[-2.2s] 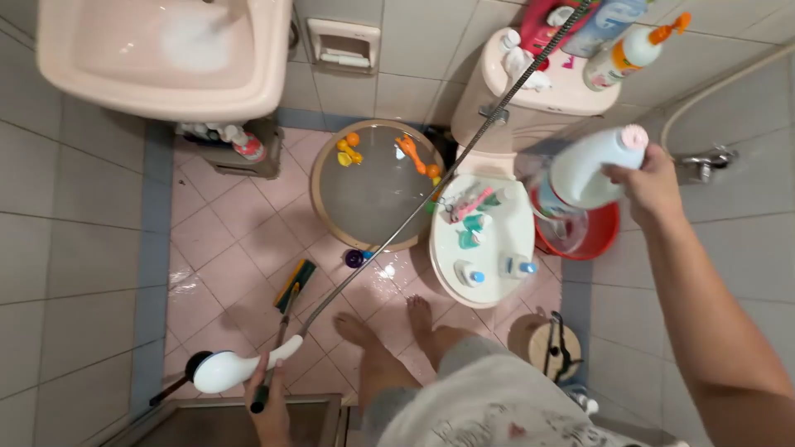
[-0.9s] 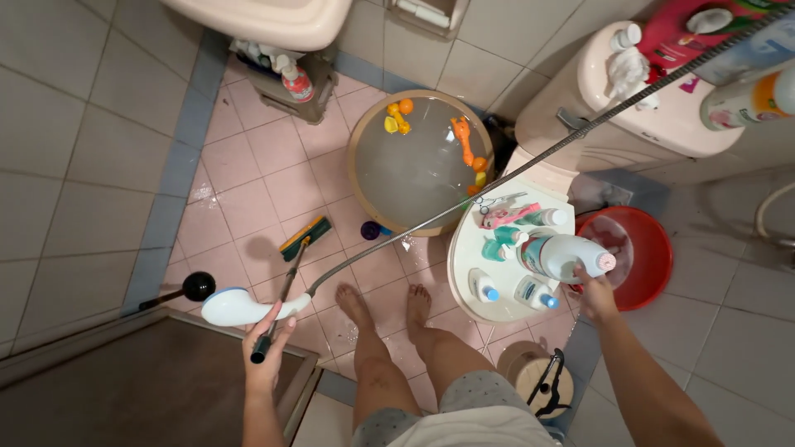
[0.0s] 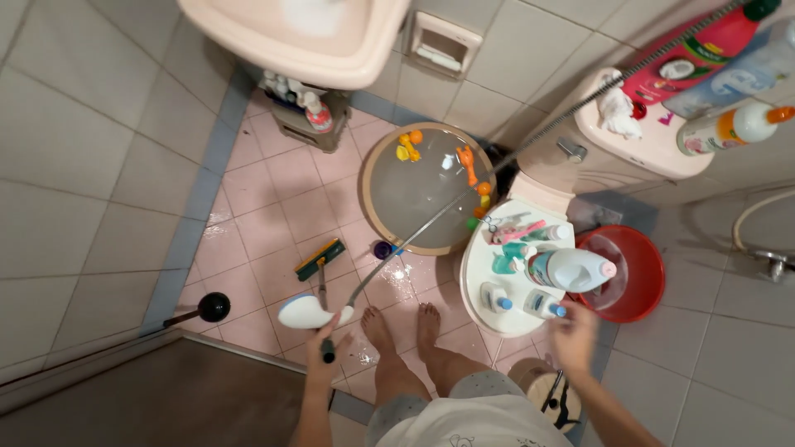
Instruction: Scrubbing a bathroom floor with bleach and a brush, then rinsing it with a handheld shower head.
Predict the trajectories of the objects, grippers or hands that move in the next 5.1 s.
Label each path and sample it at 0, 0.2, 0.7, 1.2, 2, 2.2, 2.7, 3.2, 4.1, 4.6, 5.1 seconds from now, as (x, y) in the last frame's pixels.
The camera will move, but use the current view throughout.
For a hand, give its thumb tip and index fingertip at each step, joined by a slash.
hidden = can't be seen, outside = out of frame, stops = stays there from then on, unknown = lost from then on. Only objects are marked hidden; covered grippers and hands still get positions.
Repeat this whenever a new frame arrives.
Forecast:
white handheld shower head with hose: (309, 313) (296, 312) (302, 308) (257, 305) (303, 295) (305, 297) (252, 338) (237, 374) (176, 352) (185, 362) (194, 362)
long-handled green and yellow floor brush: (322, 288) (292, 285) (270, 283) (282, 280) (255, 263) (281, 267) (253, 219) (293, 229) (272, 248) (279, 234) (246, 202)
left hand: (350, 334)/(338, 312) (330, 334)/(325, 316) (326, 341)/(318, 306) (285, 306)/(288, 294) (323, 300)/(325, 287) (325, 306)/(328, 294) (267, 336)/(262, 326) (243, 367)/(252, 369) (189, 346)/(188, 343) (197, 356)/(200, 351) (205, 358)/(210, 353)
right hand: (545, 314)/(556, 304) (402, 307)/(399, 304) (327, 307)/(313, 318) (331, 326)/(331, 330) (349, 271)/(352, 275) (346, 295)/(350, 298) (321, 241)/(329, 234) (384, 244)/(385, 241) (321, 253)/(332, 249) (339, 261)/(345, 257) (315, 235)/(333, 240)

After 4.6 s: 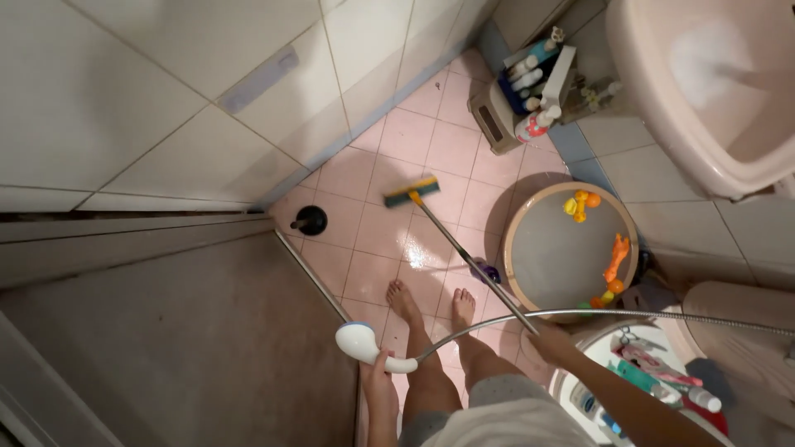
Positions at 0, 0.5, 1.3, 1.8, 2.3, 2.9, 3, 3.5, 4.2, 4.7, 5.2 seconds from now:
white handheld shower head with hose: (363, 346) (363, 347) (363, 355) (373, 359) (376, 369) (373, 363) (374, 368) (375, 371) (357, 363) (360, 346) (378, 337)
long-handled green and yellow floor brush: (455, 245) (453, 200) (451, 169) (439, 206) (415, 213) (439, 254) (413, 229) (468, 279) (414, 233) (433, 229) (485, 290)
left hand: (382, 351)/(376, 341) (381, 352)/(378, 345) (381, 358)/(376, 351) (391, 364)/(385, 357) (394, 370)/(388, 362) (393, 365)/(386, 361) (394, 370)/(388, 364) (395, 372)/(391, 369) (378, 364)/(375, 359) (380, 353)/(373, 346) (396, 345)/(389, 335)
right hand: (513, 317)/(512, 312) (511, 282)/(523, 296) (492, 259)/(497, 255) (513, 280)/(518, 279) (497, 280)/(501, 279) (546, 331)/(546, 326) (498, 289)/(503, 284) (587, 348)/(589, 340) (484, 292)/(488, 283) (491, 295)/(499, 295) (543, 392)/(540, 385)

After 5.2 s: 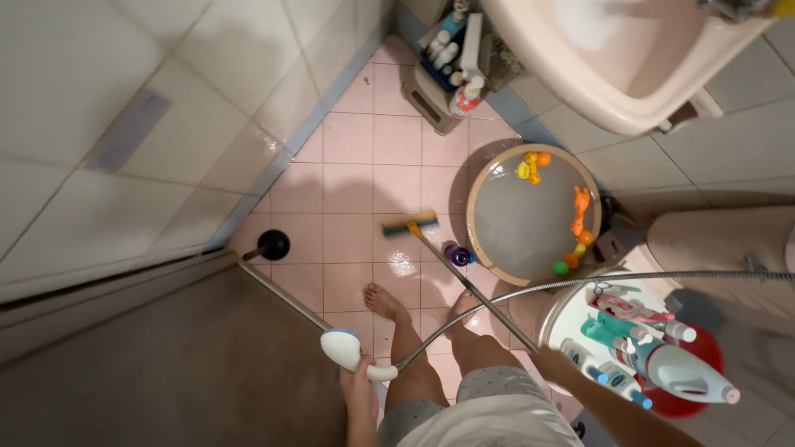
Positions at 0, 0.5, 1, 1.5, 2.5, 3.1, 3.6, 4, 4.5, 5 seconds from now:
white handheld shower head with hose: (347, 351) (344, 358) (366, 351) (353, 334) (333, 342) (333, 347) (337, 353) (357, 361) (360, 379) (353, 389)
long-handled green and yellow floor brush: (456, 273) (444, 212) (433, 181) (454, 225) (359, 185) (334, 190) (431, 281) (331, 238) (299, 266) (311, 296)
black plunger: (271, 246) (271, 246) (271, 246) (271, 246) (271, 246) (271, 246) (271, 246) (271, 246) (274, 252) (308, 312)
left hand: (367, 355)/(359, 347) (364, 359)/(356, 353) (387, 353)/(377, 345) (373, 337)/(370, 335) (350, 339)/(343, 334) (349, 344)/(341, 341) (355, 349)/(352, 345) (374, 357)/(371, 354) (375, 372)/(371, 369) (366, 381)/(362, 377)
right hand: (531, 360)/(528, 353) (510, 305)/(512, 300) (483, 247)/(494, 253) (536, 284)/(541, 281) (453, 230)/(451, 220) (422, 234)/(422, 225) (521, 340)/(528, 333) (400, 281)/(405, 271) (386, 295)/(376, 281) (386, 327)/(379, 311)

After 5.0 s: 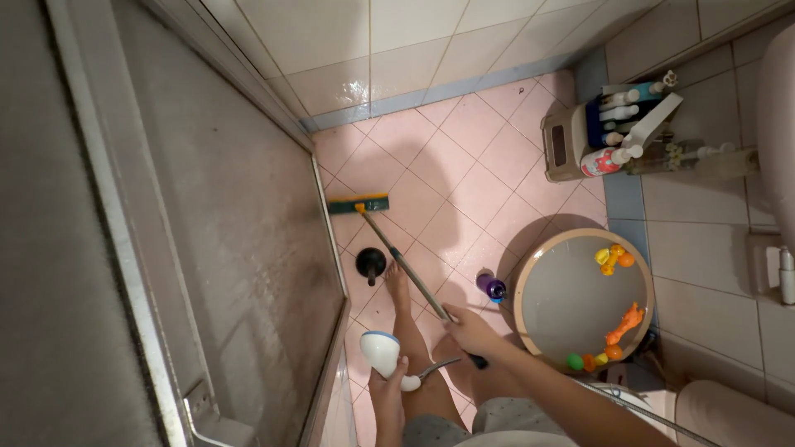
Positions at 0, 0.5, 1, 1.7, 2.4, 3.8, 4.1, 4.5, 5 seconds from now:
white handheld shower head with hose: (384, 356) (365, 359) (360, 344) (362, 338) (376, 316) (360, 325) (376, 319) (382, 318) (385, 319)
long-handled green and yellow floor brush: (394, 251) (368, 220) (420, 176) (344, 190) (389, 183) (435, 131) (356, 102) (399, 110) (368, 100)
left hand: (402, 358)/(396, 351) (384, 359)/(378, 353) (378, 345)/(373, 344) (385, 337)/(379, 334) (395, 316)/(389, 312) (380, 320)/(376, 320) (395, 313)/(388, 312) (400, 308)/(393, 308) (404, 308)/(397, 308)
right hand: (446, 324)/(443, 306) (398, 285)/(401, 274) (447, 243)/(445, 241) (353, 262)/(359, 263) (406, 245)/(412, 242) (527, 133)/(538, 126) (433, 77)/(445, 69) (493, 101)/(475, 82) (440, 63)/(461, 55)

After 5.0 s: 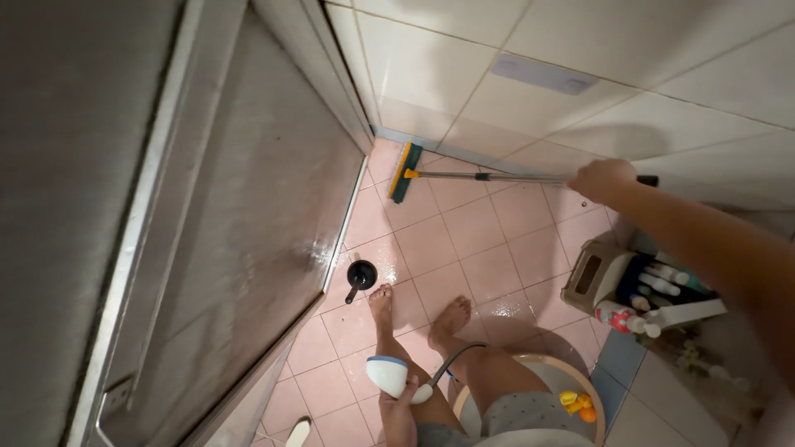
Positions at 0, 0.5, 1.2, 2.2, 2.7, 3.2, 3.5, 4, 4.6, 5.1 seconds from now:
white handheld shower head with hose: (391, 377) (391, 374) (388, 380) (391, 375) (385, 380) (369, 374) (366, 371) (400, 365) (408, 365) (401, 374)
long-handled green and yellow floor brush: (479, 176) (498, 204) (504, 201) (547, 248) (448, 251) (526, 267) (554, 271) (515, 370) (479, 395) (537, 297)
left hand: (414, 378)/(406, 374) (413, 376)/(395, 364) (410, 381)/(404, 378) (414, 382)/(406, 376) (408, 389)/(401, 387) (386, 388)/(384, 386) (384, 385)/(379, 379) (414, 385)/(409, 373) (424, 385)/(417, 373) (416, 394)/(410, 385)
right hand: (564, 185)/(583, 188) (581, 224)/(599, 224) (591, 224)/(617, 222) (627, 332)/(611, 319) (442, 337)/(449, 337) (549, 351)/(554, 352) (582, 356)/(585, 358) outside outside (535, 395)/(541, 376)

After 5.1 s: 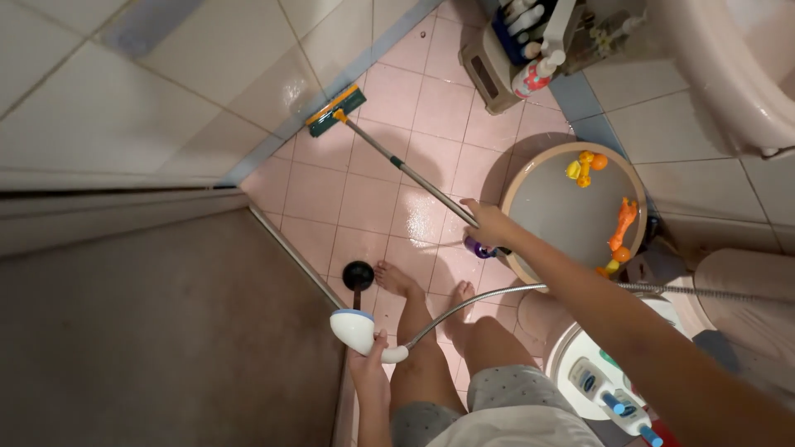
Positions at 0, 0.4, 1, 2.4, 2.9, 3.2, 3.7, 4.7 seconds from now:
white handheld shower head with hose: (358, 334) (373, 343) (403, 364) (386, 404) (400, 435) outside outside outside
long-handled green and yellow floor brush: (395, 160) (418, 198) (398, 220) (404, 315) (338, 267) (365, 325) (382, 265) (483, 250)
left hand: (381, 334)/(375, 330) (395, 344)/(386, 339) (424, 365)/(416, 358) (408, 400)/(400, 394) (421, 432)/(416, 429) (411, 446)/(405, 441) outside outside
right hand: (466, 228)/(463, 207) (499, 278)/(503, 275) (489, 285)/(496, 280) (520, 375)/(516, 359) (418, 338)/(413, 313) (466, 410)/(452, 376) (470, 319)/(460, 299) (576, 286)/(568, 270)

